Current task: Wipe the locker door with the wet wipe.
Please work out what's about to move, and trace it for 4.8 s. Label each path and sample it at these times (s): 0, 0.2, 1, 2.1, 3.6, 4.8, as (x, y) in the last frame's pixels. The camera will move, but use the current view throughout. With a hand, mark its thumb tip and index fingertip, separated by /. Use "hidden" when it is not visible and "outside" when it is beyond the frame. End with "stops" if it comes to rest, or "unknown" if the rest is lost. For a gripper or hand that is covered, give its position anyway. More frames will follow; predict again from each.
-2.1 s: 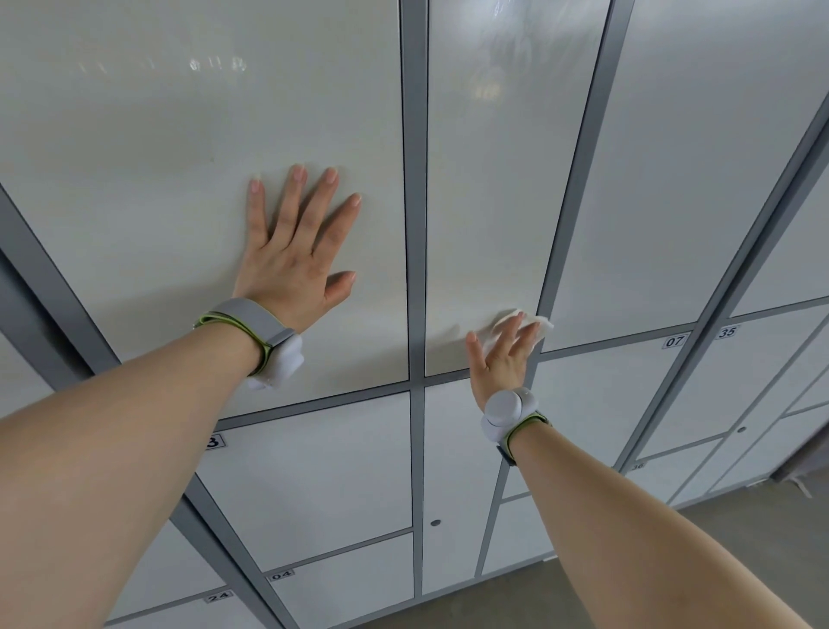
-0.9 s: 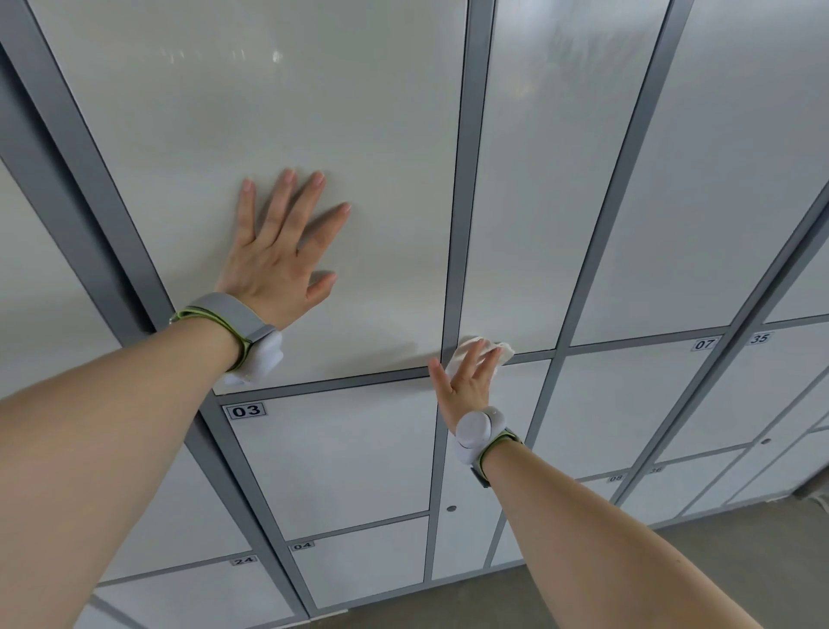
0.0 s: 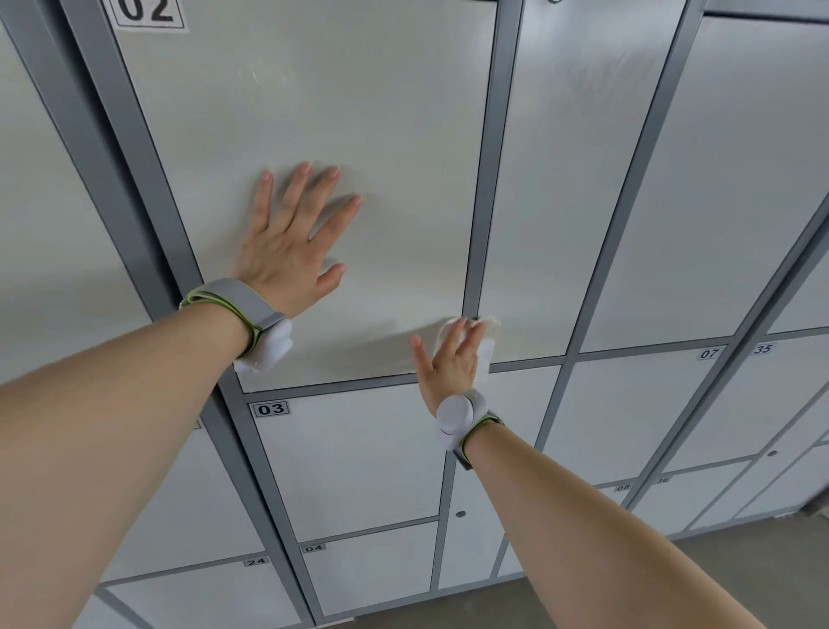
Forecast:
white wet wipe: (466, 342) (471, 310) (517, 36) outside outside outside
left hand: (340, 257)/(352, 189) (326, 240)/(336, 169) outside outside outside unknown
right hand: (410, 335)/(461, 313) (417, 317)/(460, 282) (441, 66)/(466, 11) outside outside unknown

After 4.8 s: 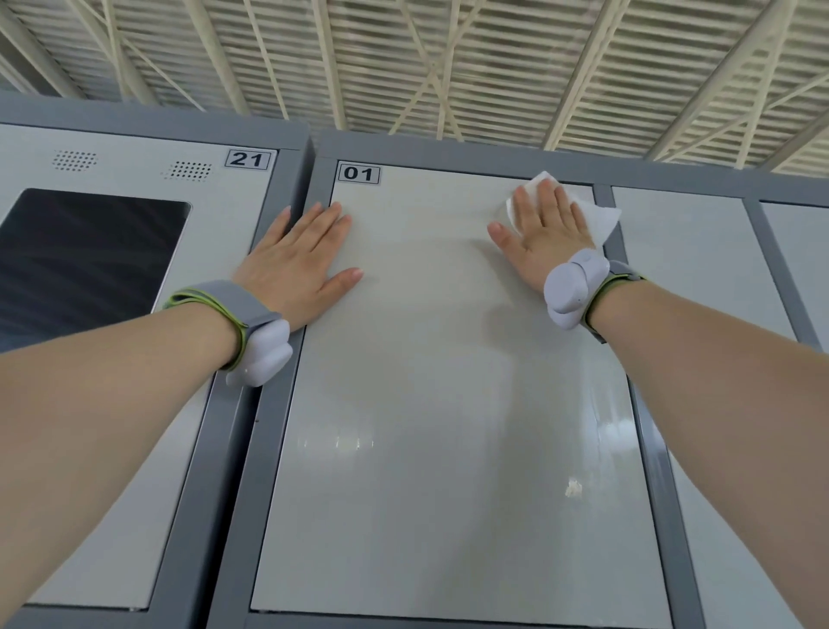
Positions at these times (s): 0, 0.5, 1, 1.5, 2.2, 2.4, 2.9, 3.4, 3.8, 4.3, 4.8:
white wet wipe: (558, 211) (489, 219) (435, 217) (439, 200) (387, 197) (384, 207) (353, 206) (345, 207) (353, 219) (368, 236) (387, 242)
left hand: (358, 269)/(342, 211) (337, 256)/(322, 198) (281, 249)/(265, 190) (275, 265)/(252, 205) (263, 262)/(253, 203) (233, 263)/(229, 198) (201, 269)/(205, 205) (199, 270)/(204, 207) (204, 271)/(197, 209) (212, 296)/(209, 235) (214, 298)/(209, 237)
right hand: (494, 225)/(520, 187) (428, 245)/(444, 198) (372, 245)/(393, 197) (364, 215)/(407, 173) (317, 220)/(346, 177) (320, 235)/(344, 189) (293, 234)/(314, 187) (287, 239)/(302, 194) (293, 251)/(309, 201) (304, 270)/(323, 218) (322, 277)/(341, 225)

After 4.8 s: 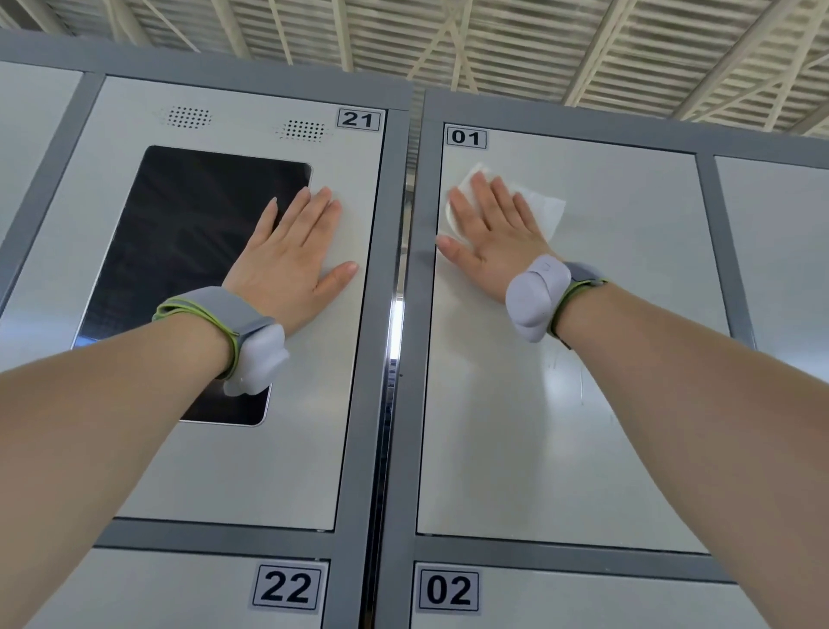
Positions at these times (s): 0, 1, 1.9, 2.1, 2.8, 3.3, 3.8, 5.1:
white wet wipe: (503, 208) (574, 207) (624, 228) (618, 218) (632, 244) (654, 253) (676, 251) (711, 245)
left hand: (352, 259)/(329, 199) (415, 268)/(389, 203) (468, 274)/(426, 218) (469, 275)/(426, 218) (467, 274)/(426, 213) (499, 289)/(452, 227) (515, 305)/(478, 239) (517, 308)/(482, 247)
right hand: (439, 241)/(450, 189) (508, 227)/(522, 182) (559, 253)/(568, 204) (554, 245)/(565, 195) (576, 272)/(581, 219) (594, 283)/(598, 228) (619, 281)/(614, 227) (640, 266)/(658, 216)

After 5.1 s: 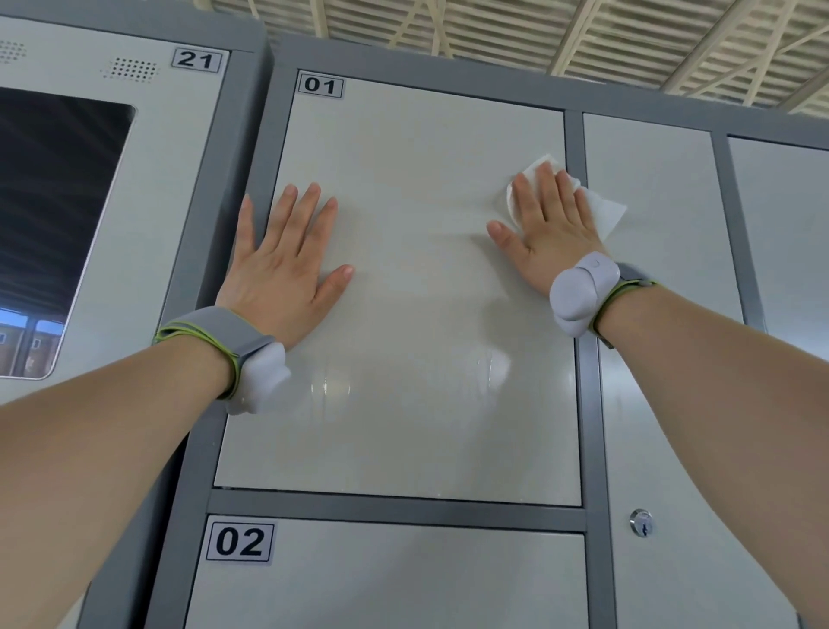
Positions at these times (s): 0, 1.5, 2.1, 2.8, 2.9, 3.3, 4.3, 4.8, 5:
white wet wipe: (562, 202) (535, 228) (505, 226) (478, 238) (471, 240) (417, 254) (372, 233) (386, 225) (332, 243)
left hand: (348, 262)/(326, 201) (346, 263)/(330, 201) (289, 270)/(284, 207) (233, 264)/(233, 199) (233, 263)/(232, 203) (223, 263)/(232, 215) (214, 258)/(216, 224) (217, 263)/(219, 229) (213, 262)/(220, 229)
right hand: (493, 224)/(519, 174) (465, 251)/(495, 199) (425, 246)/(470, 193) (393, 248)/(449, 212) (389, 245)/(448, 214) (353, 271)/(406, 236) (299, 270)/(344, 212) (321, 254)/(356, 200) (269, 285)/(310, 224)

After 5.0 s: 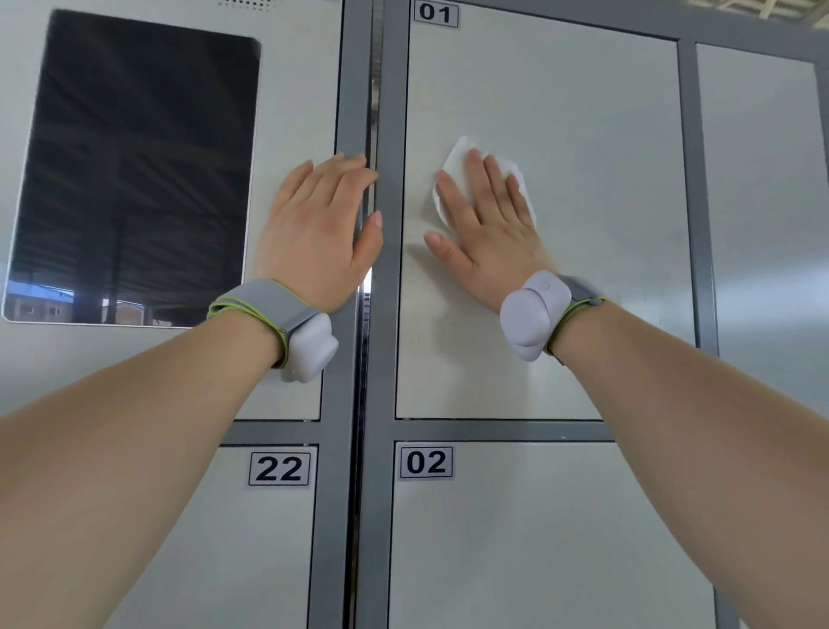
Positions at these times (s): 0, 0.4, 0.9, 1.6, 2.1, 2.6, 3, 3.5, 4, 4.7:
white wet wipe: (482, 188) (499, 187) (444, 214) (436, 199) (434, 186) (465, 198) (435, 267) (440, 260) (468, 230) (498, 250)
left hand: (369, 211)/(362, 176) (320, 211)/(317, 176) (283, 221)/(281, 187) (283, 223)/(281, 190) (284, 226)/(279, 192) (286, 226)/(281, 189) (284, 226)/(279, 181) (282, 223)/(277, 182) (284, 228)/(278, 193) (360, 250)/(346, 208)
right hand: (431, 232)/(442, 168) (431, 217)/(464, 159) (380, 262)/(409, 195) (375, 248)/(398, 181) (367, 229)/(397, 163) (402, 234)/(426, 173) (385, 317)/(393, 249) (382, 314)/(396, 243) (408, 275)/(427, 209) (440, 299)/(454, 230)

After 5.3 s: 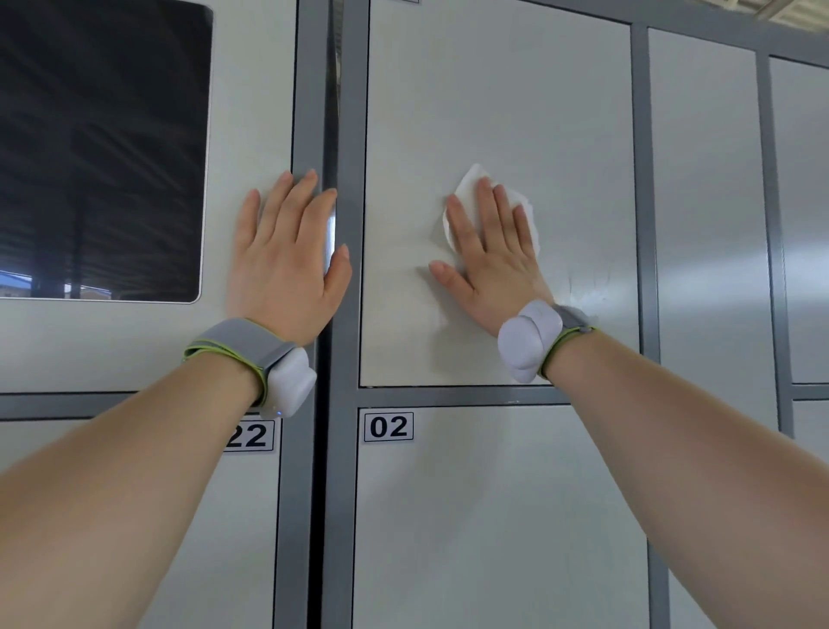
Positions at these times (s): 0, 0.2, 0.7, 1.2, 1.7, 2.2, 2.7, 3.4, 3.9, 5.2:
white wet wipe: (490, 215) (499, 239) (507, 214) (568, 208) (582, 215) (598, 225) (580, 240) (612, 251) (621, 269) (561, 281)
right hand: (434, 259)/(452, 194) (451, 286)/(458, 221) (455, 257)/(467, 192) (500, 227)/(532, 176) (521, 239)/(545, 185) (544, 252)/(557, 195) (532, 278)/(538, 215) (554, 283)/(571, 222) (561, 295)/(582, 236) (498, 315)/(520, 250)

